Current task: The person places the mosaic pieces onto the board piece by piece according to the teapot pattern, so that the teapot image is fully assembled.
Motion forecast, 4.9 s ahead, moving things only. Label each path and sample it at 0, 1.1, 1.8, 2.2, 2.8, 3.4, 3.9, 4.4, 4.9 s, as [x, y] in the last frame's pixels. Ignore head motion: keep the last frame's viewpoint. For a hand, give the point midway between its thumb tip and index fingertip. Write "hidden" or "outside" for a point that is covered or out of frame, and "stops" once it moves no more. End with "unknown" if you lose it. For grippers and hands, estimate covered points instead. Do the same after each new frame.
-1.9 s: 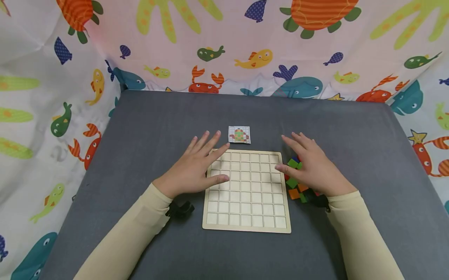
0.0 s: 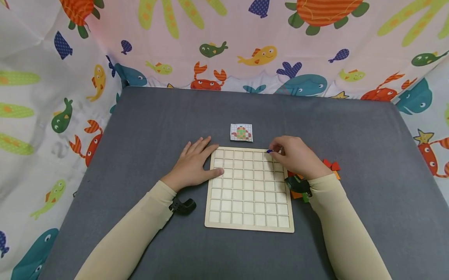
blue semicircle tile: [269, 151] [247, 157] stops
orange square tile: hidden hidden hidden hidden hidden [301, 173] [295, 172] [273, 169] [253, 166]
right hand: [271, 153] [248, 157] [257, 156] [278, 158] [296, 173] [300, 176] [297, 175] [275, 172] [255, 169]

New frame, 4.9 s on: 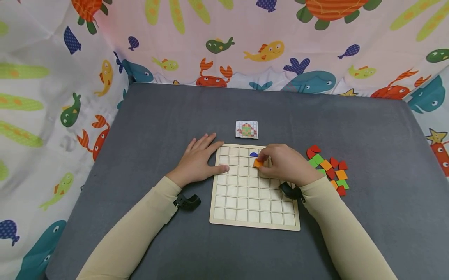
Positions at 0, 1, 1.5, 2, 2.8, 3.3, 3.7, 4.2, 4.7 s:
red quarter-circle tile: [310, 153] [310, 153] [310, 153] [310, 153] [309, 151] [305, 150] [281, 155] [266, 160] [263, 163]
right hand: [260, 166] [256, 165] [278, 155] [301, 152] [305, 154] [302, 153] [281, 155] [267, 161] [263, 162]

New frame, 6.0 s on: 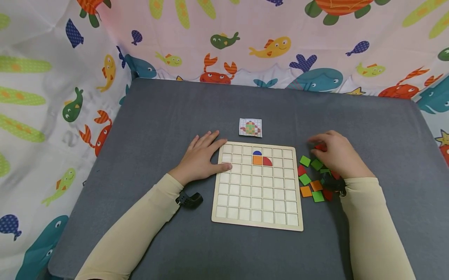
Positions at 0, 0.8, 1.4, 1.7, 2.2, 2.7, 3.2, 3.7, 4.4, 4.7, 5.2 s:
red quarter-circle tile: [320, 147] [314, 146] [288, 144] [275, 146] [252, 154] [247, 160] stops
right hand: [310, 146] [309, 147] [289, 144] [276, 147] [254, 154] [246, 159] [247, 160] [256, 159] [298, 159] [301, 160] [302, 161]

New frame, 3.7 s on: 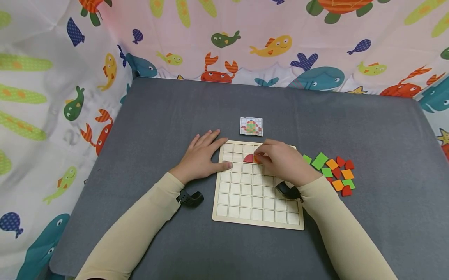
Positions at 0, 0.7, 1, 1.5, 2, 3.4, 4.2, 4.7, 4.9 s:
green square tile: [307, 159] [307, 159] [306, 159] [303, 159] [283, 162] [269, 170] stops
right hand: [257, 158] [299, 158] [302, 159] [303, 160] [286, 163] [277, 167] [316, 156] stops

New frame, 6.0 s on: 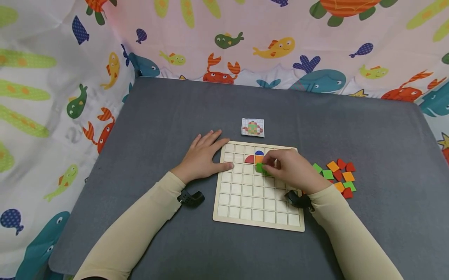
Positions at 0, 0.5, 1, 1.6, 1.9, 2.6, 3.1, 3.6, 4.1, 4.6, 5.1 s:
green square tile: [317, 168] [317, 168] [317, 168] [317, 168] [317, 168] [309, 165] [287, 157] [258, 159] [247, 168] stops
right hand: [263, 168] [261, 170] [276, 166] [304, 166] [312, 166] [307, 166] [287, 159] [258, 160] [247, 168] [248, 168] [251, 170]

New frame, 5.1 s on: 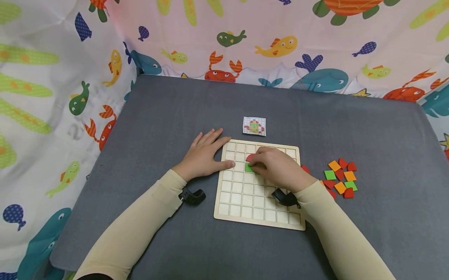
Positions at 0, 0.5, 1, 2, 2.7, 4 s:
orange square tile: [334, 166] [334, 166] [330, 166] [322, 165] [290, 168] [271, 181]
right hand: [253, 169] [284, 164] [318, 162] [319, 167] [291, 169] [283, 177]

